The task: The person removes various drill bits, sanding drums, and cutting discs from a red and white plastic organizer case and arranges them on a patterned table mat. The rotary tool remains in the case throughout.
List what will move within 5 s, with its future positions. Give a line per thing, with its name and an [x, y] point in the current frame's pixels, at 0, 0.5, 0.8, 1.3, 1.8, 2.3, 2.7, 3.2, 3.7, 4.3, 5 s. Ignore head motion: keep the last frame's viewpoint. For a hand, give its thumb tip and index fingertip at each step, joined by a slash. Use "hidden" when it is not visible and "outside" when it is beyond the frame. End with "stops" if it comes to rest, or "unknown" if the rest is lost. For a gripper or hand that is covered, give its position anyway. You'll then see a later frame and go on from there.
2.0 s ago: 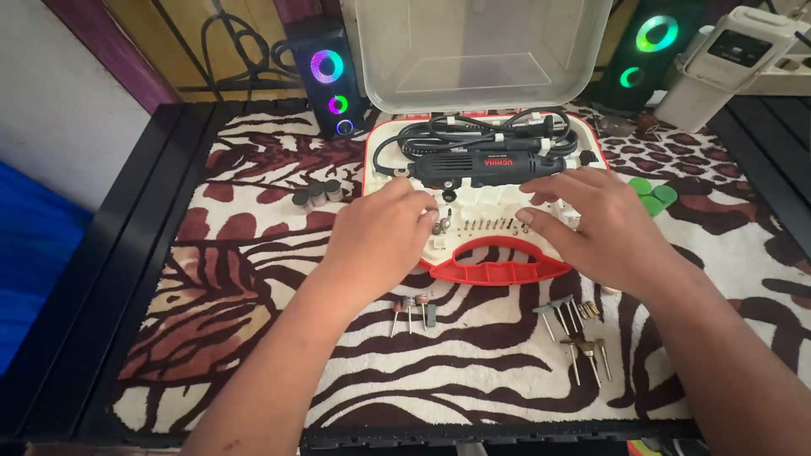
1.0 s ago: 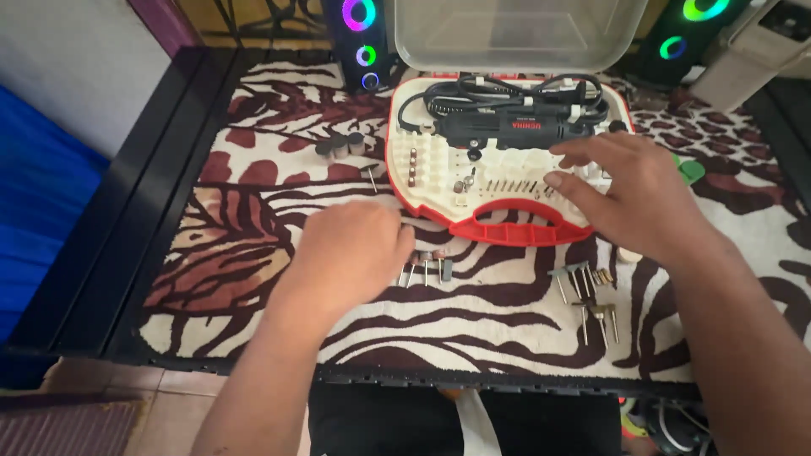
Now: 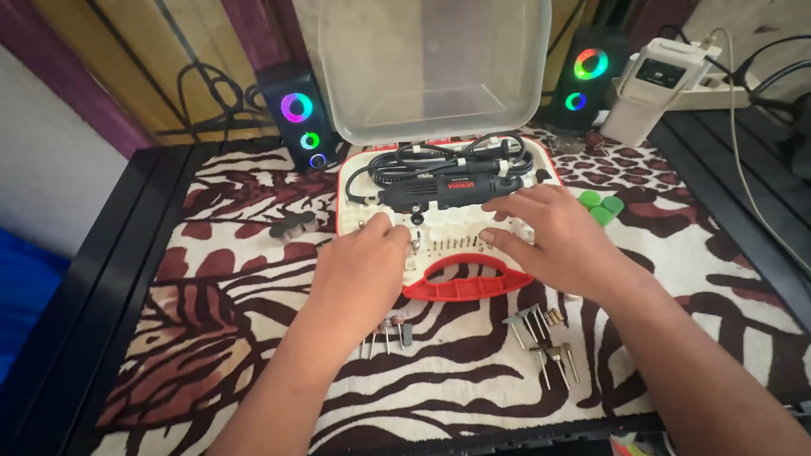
pink grinding stone bit: [383, 276] [367, 295] [347, 334] [348, 348] stops
small silver brush bit: [416, 243] [416, 243] [416, 243] [416, 243] [416, 243] [416, 240] [437, 271] [415, 335] stops
left hand: [395, 254]/[399, 247] [366, 276]/[380, 283] [344, 321]/[343, 331] [418, 226]/[419, 218] [408, 246]/[410, 227] [411, 233]/[418, 218] [428, 255]/[434, 252] [408, 313]/[408, 327] [402, 257]/[417, 275] [424, 237]/[412, 227] [424, 238]/[433, 222]
right hand: [488, 235]/[485, 213] [486, 233]/[482, 208] [482, 236]/[481, 206] [482, 224]/[470, 202] [514, 209]/[484, 198] [501, 209]/[476, 201] [496, 217]/[472, 210] [485, 226]/[465, 217] [480, 231]/[466, 217] stops

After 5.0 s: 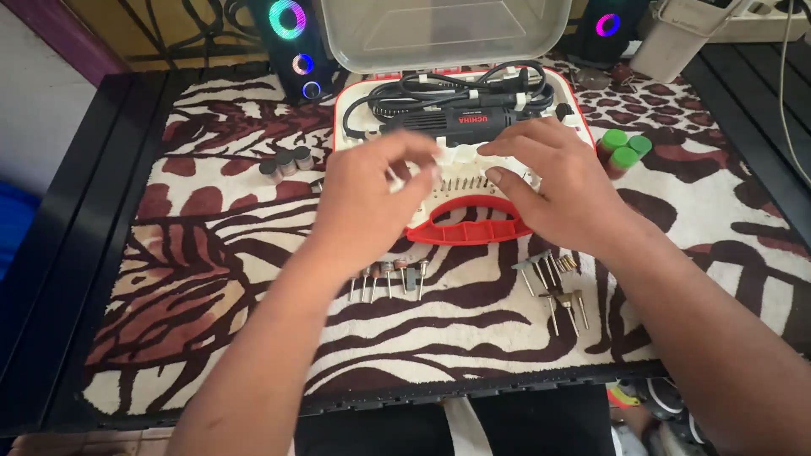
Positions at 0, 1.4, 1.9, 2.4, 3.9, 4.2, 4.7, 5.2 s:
black cup brush bit: [424, 155] [424, 155] [424, 155] [424, 155] hidden [394, 343] [379, 339] [405, 332]
left hand: [435, 173]/[446, 156] [420, 169]/[415, 145] [421, 158]/[422, 147] [427, 244]/[427, 243] [388, 341]/[396, 357] [398, 323]/[408, 334] [379, 335]/[376, 305] [401, 315]/[400, 321]

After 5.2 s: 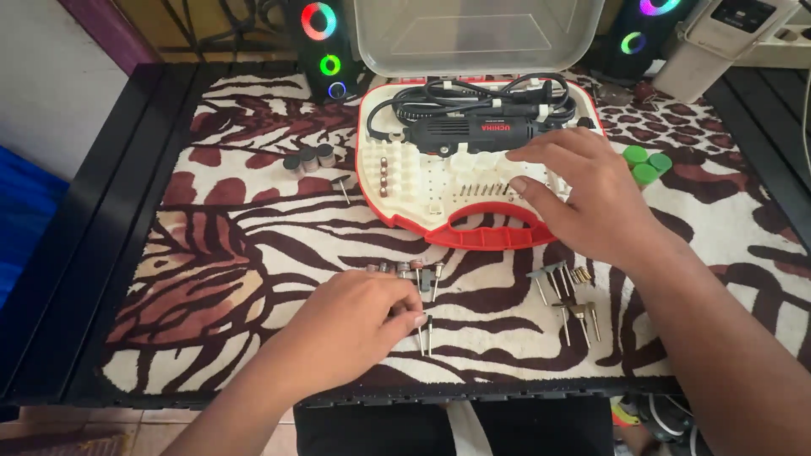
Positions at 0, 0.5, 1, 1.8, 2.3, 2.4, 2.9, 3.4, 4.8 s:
black wheel brush bit: [445, 149] [445, 149] [430, 216] [403, 341] [404, 333] stops
left hand: [418, 314]/[416, 321] [443, 183]/[437, 171] [417, 151]/[435, 148] [398, 338]/[402, 328] [420, 317]/[418, 290] [434, 287]/[426, 259] [368, 126]/[380, 119] [375, 163]/[383, 163] [376, 149]/[383, 152]
right hand: [516, 181]/[510, 156] [517, 180]/[510, 155] [519, 183]/[512, 157] [519, 182]/[511, 156] [519, 178]/[513, 154] [532, 164]/[526, 141] [575, 138]/[562, 123] [559, 145]/[551, 131] [544, 160]/[536, 139]

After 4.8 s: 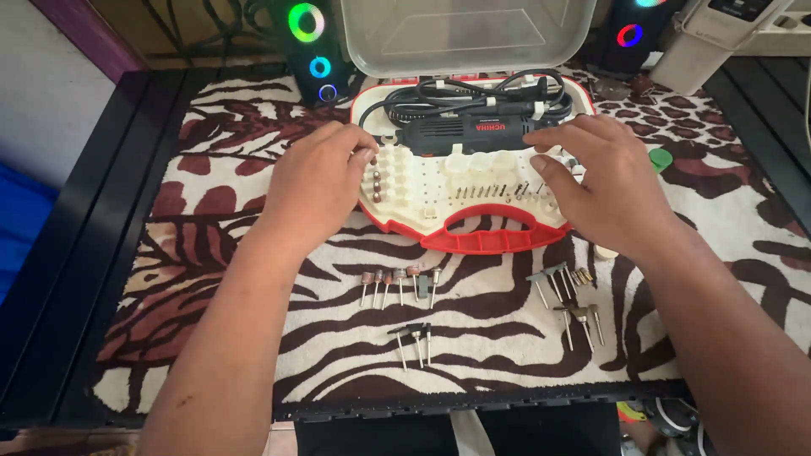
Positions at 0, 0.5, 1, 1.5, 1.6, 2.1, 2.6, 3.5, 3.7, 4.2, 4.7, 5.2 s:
small brown sanding drum: [374, 160] [366, 186] [358, 210] [351, 233] stops
small brown sanding drum: [376, 176] [376, 176] [376, 176] [376, 176] [376, 176] [375, 175] [364, 196] [343, 233] stops
small brown sanding drum: [376, 187] [376, 187] [376, 187] [376, 187] [376, 187] [376, 187] [376, 187] [376, 187] [369, 196] [351, 216] [334, 234] [334, 232]
left hand: [365, 152]/[373, 155] [382, 233]/[385, 248] [346, 229]/[342, 248] [347, 187]/[348, 200] [344, 165]/[346, 174] [361, 176]/[376, 170] [354, 158]/[358, 156] [349, 171]/[350, 175] [386, 180]/[369, 191] [368, 169]/[366, 192] [334, 221]/[327, 234] [335, 174]/[344, 184]
right hand: [538, 159]/[530, 138] [535, 163]/[527, 138] [533, 165]/[526, 139] [535, 166]/[525, 142] [533, 166]/[524, 141] [534, 166]/[523, 144] [532, 171]/[519, 146] [531, 173]/[519, 148] [530, 175]/[518, 150] [528, 175]/[517, 152] [523, 181]/[512, 154] [522, 184]/[512, 156]

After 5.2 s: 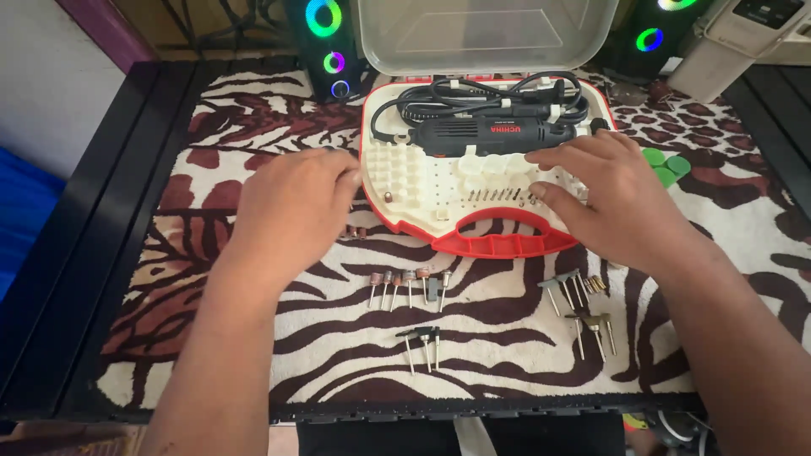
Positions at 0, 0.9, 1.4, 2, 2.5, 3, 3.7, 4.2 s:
small brown sanding drum: [388, 196] [332, 237] stops
small metal wrench: [394, 139] [394, 139] [394, 139] [394, 139] [394, 139] [394, 139] [401, 140] [342, 88]
left hand: [349, 172]/[357, 182] [323, 224]/[317, 245] [319, 237]/[320, 247] [375, 141]/[378, 128] [388, 128]/[392, 144] [385, 131]/[390, 141] [367, 143]/[391, 135] [311, 66]/[329, 79]

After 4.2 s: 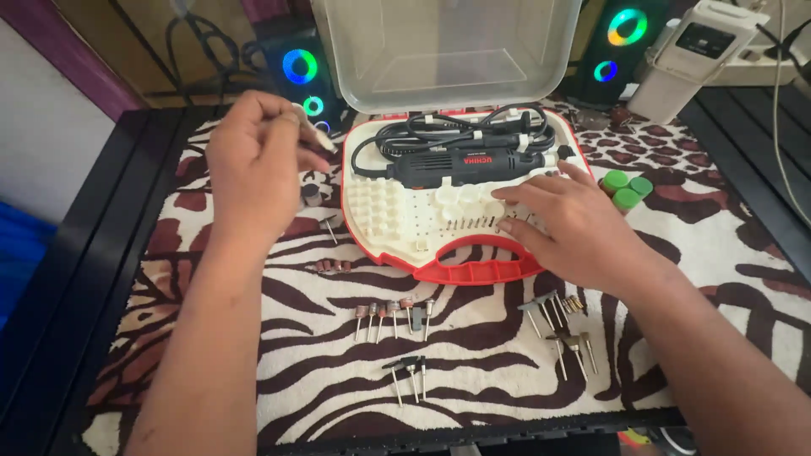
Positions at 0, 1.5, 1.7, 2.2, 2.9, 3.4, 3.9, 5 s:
small metal wrench: [317, 133] hidden hidden hidden [311, 237] stops
left hand: [285, 116]/[303, 127] [377, 166]/[391, 173] [336, 191]/[367, 194] [380, 171]/[384, 171] [272, 222]/[276, 224] [293, 229]/[297, 216] [297, 239]/[300, 229] [287, 232]/[291, 242]
right hand: [503, 221]/[495, 198] [504, 226]/[494, 200] [506, 228]/[494, 202] [504, 232]/[497, 205] [501, 230]/[495, 202] [500, 228]/[494, 201] [498, 231]/[493, 204] [596, 149]/[583, 130]

